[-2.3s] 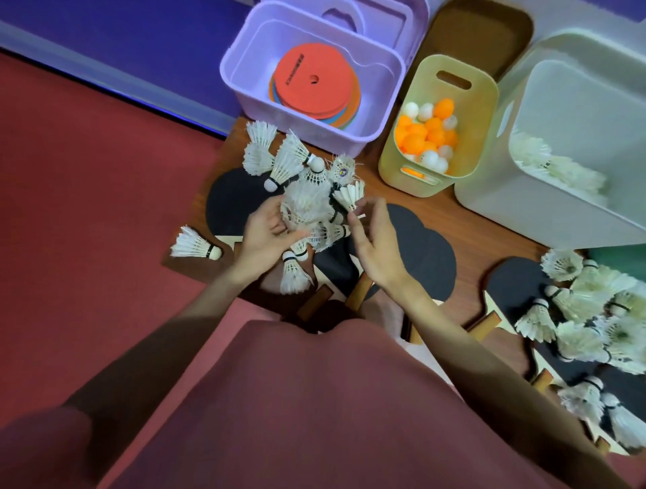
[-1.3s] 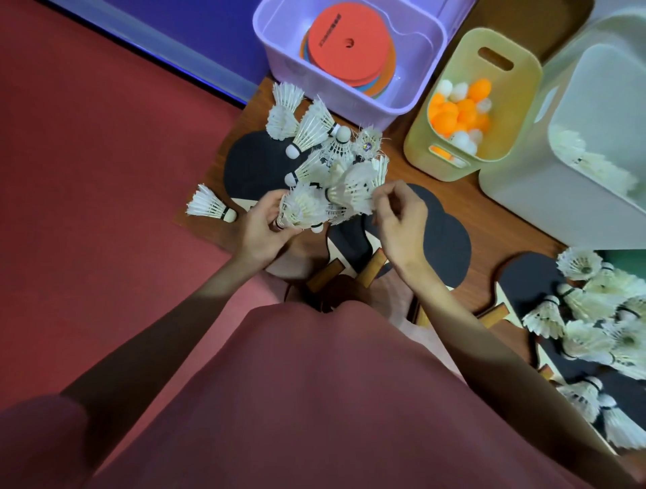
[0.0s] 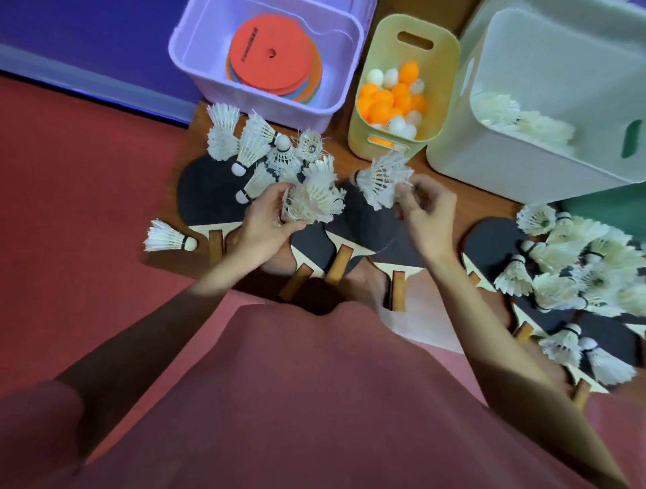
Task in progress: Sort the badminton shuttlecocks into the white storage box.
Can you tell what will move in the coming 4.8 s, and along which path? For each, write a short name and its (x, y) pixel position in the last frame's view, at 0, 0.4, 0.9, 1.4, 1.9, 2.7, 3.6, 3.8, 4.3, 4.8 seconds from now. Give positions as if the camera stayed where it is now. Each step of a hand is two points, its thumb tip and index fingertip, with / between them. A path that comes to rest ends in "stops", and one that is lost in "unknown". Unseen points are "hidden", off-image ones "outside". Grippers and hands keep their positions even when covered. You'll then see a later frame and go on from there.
stack of white shuttlecocks: (306, 202) (403, 189) (562, 92) (601, 104) (565, 151) (572, 132) hidden hidden hidden hidden
white shuttlecock: (323, 192) (420, 186) hidden hidden hidden hidden hidden hidden hidden hidden
white shuttlecock: (382, 179) (458, 182) (622, 89) (645, 95) hidden hidden hidden hidden hidden hidden
white shuttlecock: (168, 238) (168, 238) (168, 238) (168, 238) (168, 238) (168, 238) (168, 238) (171, 238) (178, 239) (184, 207)
white shuttlecock: hidden (267, 216) (267, 216) (267, 216) (267, 216) (267, 216) (267, 216) (267, 216) (267, 221) (243, 165)
left hand: (303, 228)/(295, 192) (392, 214)/(399, 173) (521, 126)/(532, 79) (553, 135)/(556, 108) (527, 173)/(531, 156) (561, 104)/(564, 100) (225, 203)/(226, 193) (179, 221)/(161, 212) (179, 226)/(131, 249) (199, 221)/(179, 196)
right hand: (402, 187)/(397, 202) (467, 187)/(474, 199) outside outside/(630, 116) (598, 157)/(593, 155) (583, 139)/(589, 130) (308, 226)/(302, 204) (286, 234)/(273, 212) (278, 224)/(278, 229) (248, 181)/(246, 181)

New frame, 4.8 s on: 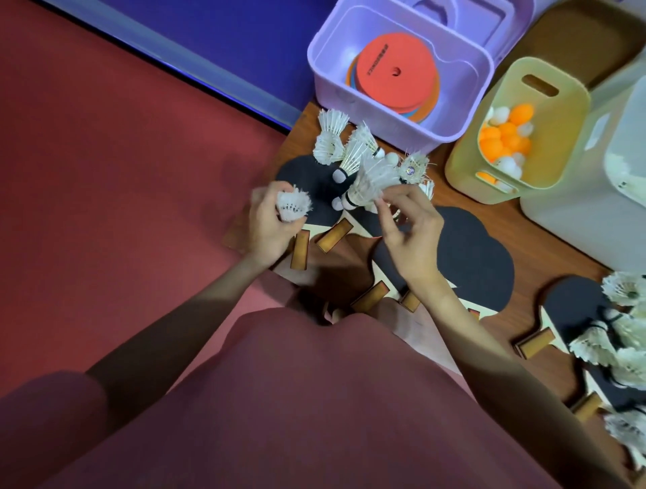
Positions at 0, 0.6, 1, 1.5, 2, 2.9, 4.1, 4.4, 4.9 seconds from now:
white shuttlecock: (293, 205) (324, 198) (325, 197) (304, 198) (318, 201) (360, 184) outside (614, 197) (592, 204)
white shuttlecock: (371, 179) (331, 187) (331, 189) (311, 192) (328, 194) (368, 177) outside (603, 203) (581, 214)
white shuttlecock: (346, 201) (357, 191) (365, 185) (369, 157) (340, 183) (380, 170) outside (617, 208) (594, 221)
white shuttlecock: (382, 201) (382, 201) (382, 201) (382, 201) (382, 201) (434, 194) outside (622, 214) hidden
left hand: (303, 221)/(291, 193) (340, 219)/(320, 172) (328, 218)/(318, 179) (303, 220)/(297, 191) (322, 219)/(314, 191) (356, 204)/(348, 181) outside (599, 205)/(619, 181) (588, 208)/(599, 190)
right hand: (382, 198)/(378, 197) (356, 191)/(353, 181) (372, 183)/(376, 185) (381, 169)/(382, 167) (377, 180)/(375, 172) (455, 200)/(458, 207) outside outside (644, 213)/(644, 217)

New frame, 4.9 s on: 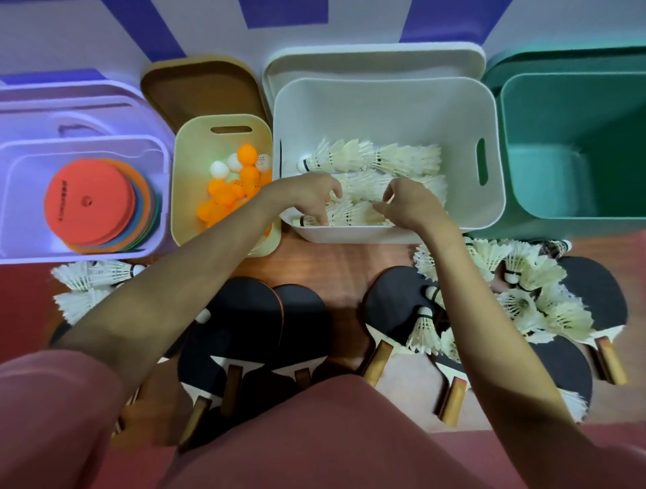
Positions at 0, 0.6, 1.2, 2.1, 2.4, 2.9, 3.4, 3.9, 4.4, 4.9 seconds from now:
white shuttlecock: (99, 302) (99, 302) (102, 302) (111, 311) (110, 323) (90, 335) (85, 334) (106, 322) (114, 323) (123, 320)
white shuttlecock: (183, 302) (183, 302) (176, 304) (126, 300) (97, 309) (90, 322) (84, 322) (107, 312) (114, 316) (125, 310)
white shuttlecock: (125, 299) (125, 299) (125, 299) (125, 299) (125, 299) (125, 299) (134, 299) (91, 303) (92, 307) (122, 301)
frayed white shuttlecock: (62, 344) (62, 344) (62, 344) (62, 344) (62, 344) (62, 344) (62, 344) (62, 344) (62, 344) (170, 292)
left hand: (328, 225)/(340, 194) (167, 246)/(183, 229) (95, 323)/(75, 300) (97, 335)/(75, 309) (99, 349)/(77, 322) (79, 354)/(54, 330) (76, 353)/(49, 330) (94, 342)/(74, 319) (104, 340)/(87, 314) (113, 343)/(95, 317)
right hand: (377, 202)/(388, 200) (285, 252)/(288, 240) (178, 318)/(166, 279) (119, 319)/(136, 315) (81, 339)/(93, 333) (110, 307)/(102, 288) (138, 306)/(128, 277) (86, 306)/(100, 306) (75, 334)/(89, 322) (184, 301)/(201, 268)

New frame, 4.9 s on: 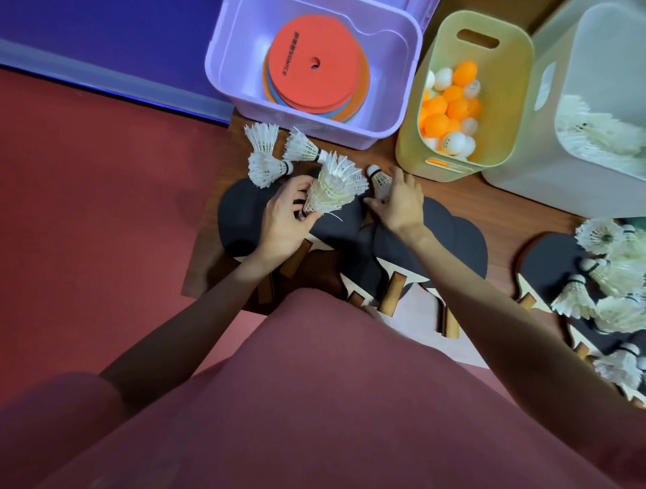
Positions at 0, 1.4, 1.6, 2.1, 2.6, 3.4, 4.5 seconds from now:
white shuttlecock: (319, 197) (636, 145) outside outside (634, 175) hidden hidden
white shuttlecock: (330, 188) outside outside outside outside hidden hidden
white shuttlecock: (343, 176) outside outside outside outside hidden hidden
frayed white shuttlecock: (382, 184) outside outside outside hidden hidden hidden
left hand: (322, 214)/(313, 183) (630, 164)/outside outside outside (617, 189)/(630, 171) (544, 154)/(557, 117) (283, 179)/(247, 155)
right hand: (368, 199)/(391, 173) outside outside outside outside (603, 197)/(609, 169) (308, 178)/(281, 141)

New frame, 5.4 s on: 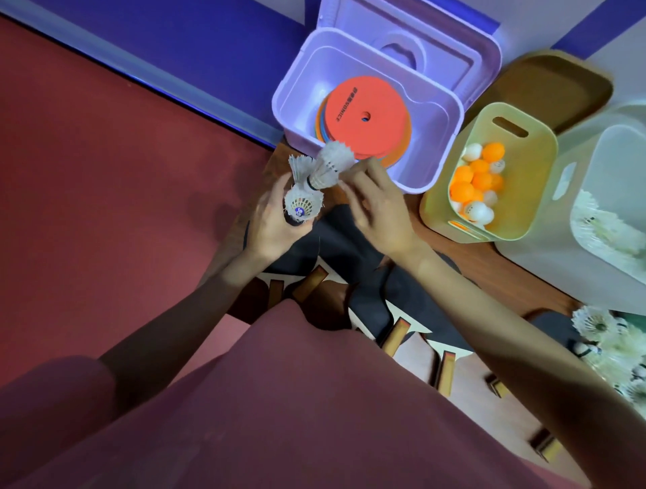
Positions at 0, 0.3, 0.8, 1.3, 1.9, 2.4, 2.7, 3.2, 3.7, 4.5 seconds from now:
white shuttlecock: (302, 204) (281, 210) (264, 219) (287, 232) (439, 293) (552, 367) (556, 373) (580, 345) outside (622, 218)
white shuttlecock: (329, 164) (283, 191) (271, 202) (298, 220) (458, 290) (573, 366) (579, 373) (607, 349) outside (635, 222)
white shuttlecock: (301, 168) (301, 168) (299, 175) (352, 197) (467, 275) (568, 345) (572, 350) (604, 333) outside (639, 226)
white shuttlecock: (604, 404) (604, 404) (604, 404) (604, 404) (604, 404) (635, 399) outside outside outside outside
left hand: (311, 218)/(289, 177) (298, 217)/(278, 201) (280, 228)/(263, 211) (300, 247)/(287, 221) (442, 310)/(440, 275) (548, 386)/(540, 354) (551, 390)/(548, 360) (569, 360)/(578, 324) (639, 315)/outside (584, 230)/(583, 203)
right hand: (346, 180)/(345, 183) (298, 201)/(291, 193) (309, 190)/(298, 155) (364, 215)/(361, 211) (486, 311)/(480, 296) (590, 406)/(591, 383) (588, 394)/(585, 399) outside outside outside/(640, 241)

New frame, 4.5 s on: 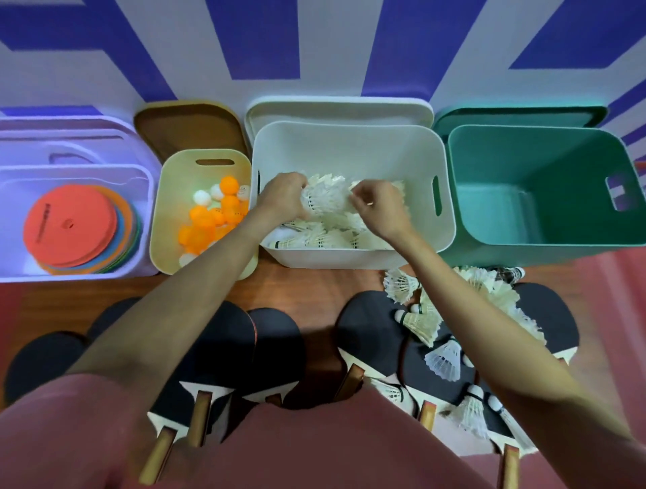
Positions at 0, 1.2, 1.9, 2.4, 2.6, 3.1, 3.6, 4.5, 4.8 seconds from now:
white shuttlecock: (315, 197) (300, 238) hidden hidden hidden hidden hidden hidden hidden
white shuttlecock: (326, 195) (313, 235) hidden hidden hidden hidden hidden hidden hidden
white shuttlecock: (338, 194) (328, 233) hidden hidden hidden hidden hidden hidden hidden
white shuttlecock: (389, 393) (389, 393) (381, 406) (370, 381) (362, 363) (344, 338) (342, 322) (339, 319) (358, 337)
white shuttlecock: (420, 324) (420, 324) (420, 324) (420, 324) (421, 323) (387, 324) (353, 310) (347, 309) (364, 326)
white shuttlecock: (401, 285) (401, 285) (401, 285) (401, 285) (401, 285) (401, 285) (401, 285) (381, 315) (379, 326)
left hand: (310, 217)/(300, 194) (296, 290)/(305, 275) (345, 413)/(346, 378) (368, 397)/(364, 372) (361, 380)/(349, 364) (341, 353)/(331, 336) (346, 343)/(337, 316) (343, 336)/(339, 306) (356, 358)/(357, 324)
right hand: (352, 197)/(352, 204) (384, 309)/(379, 294) (398, 409)/(403, 422) (405, 370)/(401, 362) (429, 348)/(447, 324) (408, 343)/(411, 323) (377, 317)/(374, 311) (399, 323)/(404, 342) (394, 338)/(392, 349)

